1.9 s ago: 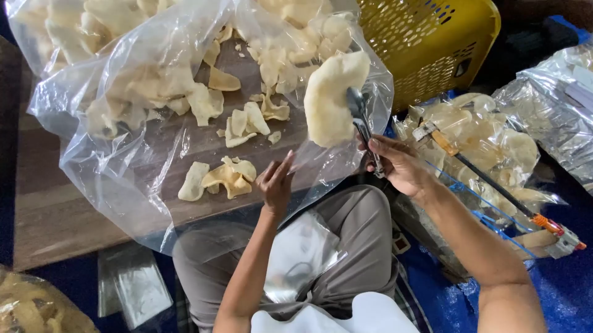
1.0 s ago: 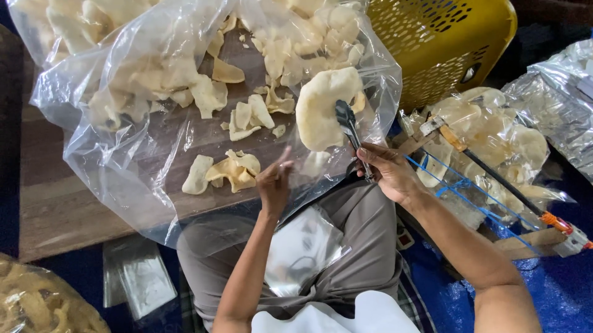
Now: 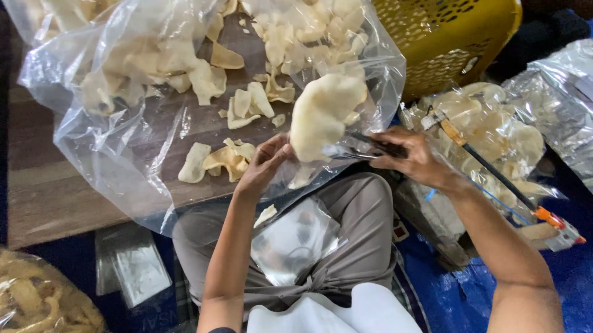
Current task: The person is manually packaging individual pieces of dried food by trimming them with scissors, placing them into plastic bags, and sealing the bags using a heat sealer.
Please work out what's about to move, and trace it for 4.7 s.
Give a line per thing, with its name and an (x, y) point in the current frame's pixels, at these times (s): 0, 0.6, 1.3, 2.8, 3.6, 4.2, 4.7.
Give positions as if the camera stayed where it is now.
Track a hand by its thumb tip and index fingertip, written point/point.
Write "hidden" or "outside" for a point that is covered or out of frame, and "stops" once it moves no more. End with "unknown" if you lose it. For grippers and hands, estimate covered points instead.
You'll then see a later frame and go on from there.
metal tongs: (369, 143) (344, 118) (349, 123) (333, 133) (349, 136) (355, 146) (350, 150)
large round pale cracker: (322, 115) (291, 111) (329, 132) (314, 138) (306, 156) (305, 161) (298, 156)
small clear plastic bag: (306, 165) (281, 155) (317, 158) (308, 155) (301, 164) (302, 165) (298, 159)
left hand: (291, 147)/(300, 142) (281, 134)/(269, 150) (309, 142)/(308, 133) (293, 169)/(283, 151) (278, 187)/(277, 164) (275, 189)/(276, 167) (276, 185)/(271, 162)
right hand: (371, 166)/(369, 138) (350, 138)/(347, 118) (370, 135)/(364, 123) (354, 143)/(354, 139) (374, 140)/(366, 139) (385, 148)/(370, 139) (370, 155)/(362, 152)

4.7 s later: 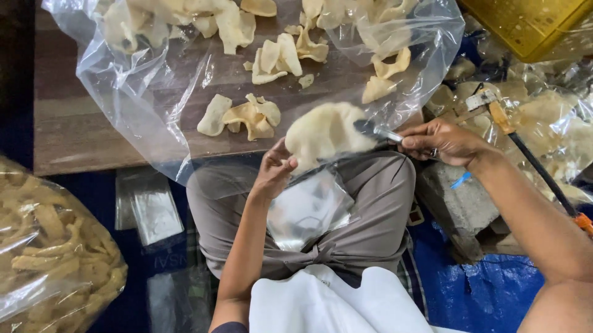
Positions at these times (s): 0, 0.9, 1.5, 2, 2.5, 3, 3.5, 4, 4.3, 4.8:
metal tongs: (385, 134) (322, 98) (313, 98) stops
large round pale cracker: (326, 132) (248, 123) (332, 138) (393, 164) (455, 192) (508, 185) (478, 191) (480, 190) (485, 190) (503, 190)
small clear plastic bag: (326, 136) (251, 116) (335, 130) (395, 159) (460, 188) (509, 186) (484, 190) (485, 190) (488, 191) (506, 191)
left hand: (298, 160)/(296, 134) (230, 152)/(238, 135) (257, 143)/(300, 131) (365, 122)/(379, 118) (441, 137)/(448, 126) (488, 159)/(499, 155) (487, 149)/(467, 143) (486, 150)/(468, 145) (490, 150)/(471, 145) (505, 150)/(502, 138)
right hand: (407, 144)/(397, 139) (316, 111)/(339, 88) (384, 100)/(374, 107) (448, 138)/(435, 142) (524, 185)/(522, 179) (536, 207)/(543, 201) (523, 202)/(525, 206) (528, 204)/(527, 208) (532, 205)/(531, 207) (545, 208)/(545, 209)

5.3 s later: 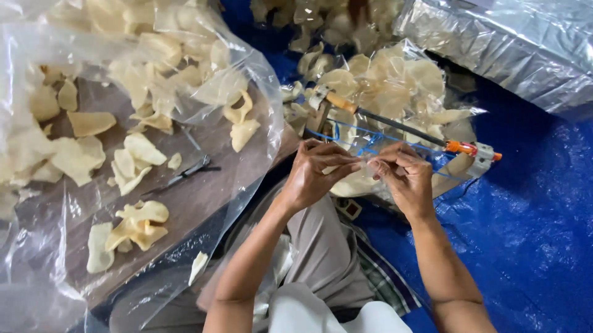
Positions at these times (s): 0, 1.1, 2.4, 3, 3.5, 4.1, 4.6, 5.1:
large round pale cracker: (352, 182) (310, 188) hidden hidden hidden hidden hidden hidden
small clear plastic bag: (356, 178) (312, 183) hidden hidden hidden hidden hidden hidden
small clear plastic bag: hidden hidden (263, 254) (263, 231) (253, 228) (255, 231) (250, 235) (239, 229)
left hand: (358, 169)/(360, 163) (297, 182)/(295, 170) (203, 209)/(213, 201) (254, 214)/(253, 209) (238, 215)/(242, 203) (252, 221)/(251, 219) (250, 224)/(252, 220) (238, 240)/(239, 243)
right hand: (372, 161)/(372, 158) (321, 217)/(320, 194) (265, 233)/(267, 215) (261, 216)/(268, 214) (251, 209)/(256, 208) (245, 210)/(254, 210) (237, 218)/(245, 215) (231, 206)/(239, 201)

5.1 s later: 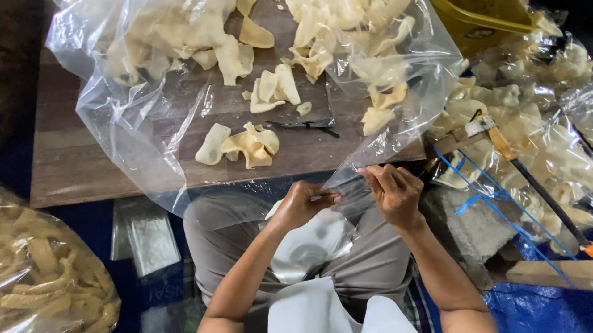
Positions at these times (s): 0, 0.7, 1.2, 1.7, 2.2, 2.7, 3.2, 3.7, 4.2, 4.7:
metal tongs: (319, 120) (319, 120) (339, 103) (349, 104) (337, 93) (404, 98) (368, 160) (333, 142) (280, 134) (234, 115)
small clear plastic bag: (348, 192) (277, 160) (249, 154) (264, 135) (265, 158) (280, 144) (318, 182) (243, 191) (197, 204) (199, 194)
small pale cracker piece: (287, 84) (287, 84) (287, 84) (287, 84) (294, 71) (334, 108) (317, 188) (237, 194) (181, 200) (178, 187)
oblong pale cracker piece: (212, 144) (212, 144) (212, 144) (212, 144) (212, 144) (212, 144) (212, 144) (212, 144) (212, 144) (189, 116)
left hand: (338, 201)/(335, 204) (260, 165)/(262, 153) (229, 158)/(231, 154) (251, 133)/(252, 128) (245, 156)/(249, 149) (269, 137)/(279, 131) (294, 188)/(288, 182) (249, 203)/(238, 167) (195, 208)/(188, 187) (203, 198)/(189, 180)
right hand: (361, 169)/(366, 170) (311, 131)/(327, 103) (340, 123)/(356, 117) (351, 121)/(365, 106) (341, 106)/(350, 97) (420, 111)/(426, 91) (395, 156)/(387, 150) (340, 148)/(334, 130) (294, 144)/(291, 128) (245, 124)/(242, 113)

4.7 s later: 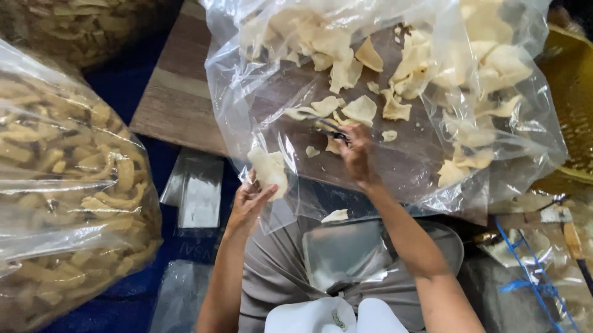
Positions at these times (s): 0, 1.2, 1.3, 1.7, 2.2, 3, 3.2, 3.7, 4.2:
metal tongs: (329, 128) (477, 144) (487, 146) (473, 168) (384, 154) (371, 146) stops
small clear plastic bag: (271, 183) (402, 139) (406, 150) (410, 181) (332, 162) (412, 165) (437, 182) (489, 242) (551, 312)
small pale cracker piece: (269, 172) (416, 143) (421, 153) (432, 184) (339, 160) (430, 164) (468, 184) (559, 257) outside
oblong pale cracker piece: (298, 114) (426, 123) (426, 144) hidden hidden hidden hidden hidden hidden
left hand: (276, 189)/(267, 167) (396, 160)/(393, 122) (398, 171)/(398, 133) (408, 197)/(411, 181) (335, 155)/(332, 152) (401, 143)/(406, 128) (434, 159)/(435, 156) (489, 195)/(490, 191) (546, 282)/(552, 278)
right hand: (333, 139)/(337, 129) (477, 170)/(491, 150) (493, 171)/(507, 154) (480, 186)/(489, 169) (384, 169)/(393, 156) (457, 147)/(450, 147) (478, 173)/(473, 176) (554, 265)/(550, 257) outside

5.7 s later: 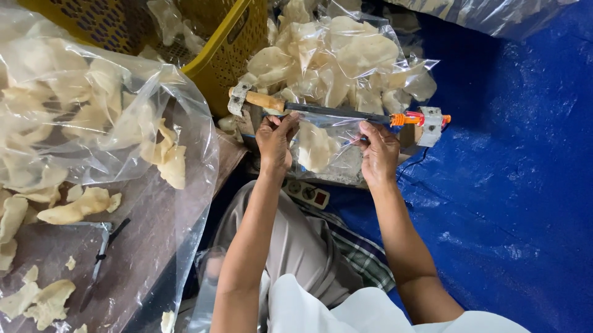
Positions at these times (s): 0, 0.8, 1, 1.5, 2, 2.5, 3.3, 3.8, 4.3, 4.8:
small clear plastic bag: (324, 142) (313, 192) (300, 204) (276, 200) (234, 106) hidden hidden hidden hidden hidden
small pale cracker piece: (315, 147) (308, 199) (297, 210) (276, 210) (228, 107) hidden hidden hidden hidden hidden
small clear plastic bag: hidden hidden hidden hidden hidden hidden (223, 225) (219, 233) (217, 252) (180, 301)
left hand: (295, 113)/(279, 123) (304, 185)/(302, 179) (279, 195)/(280, 192) (270, 204)/(260, 193) (209, 193)/(183, 173) (177, 223)/(168, 207) (219, 237)/(207, 227) (206, 241)/(212, 241) (203, 250)/(207, 255) (185, 297)/(189, 293)
right hand: (363, 123)/(366, 124) (320, 176)/(324, 160) (308, 168)/(312, 172) (305, 144)/(305, 148) (248, 108)/(244, 121) (241, 219)/(242, 212) (237, 223)/(237, 221) (222, 233)/(223, 232) (215, 244)/(213, 245) (164, 299)/(169, 299)

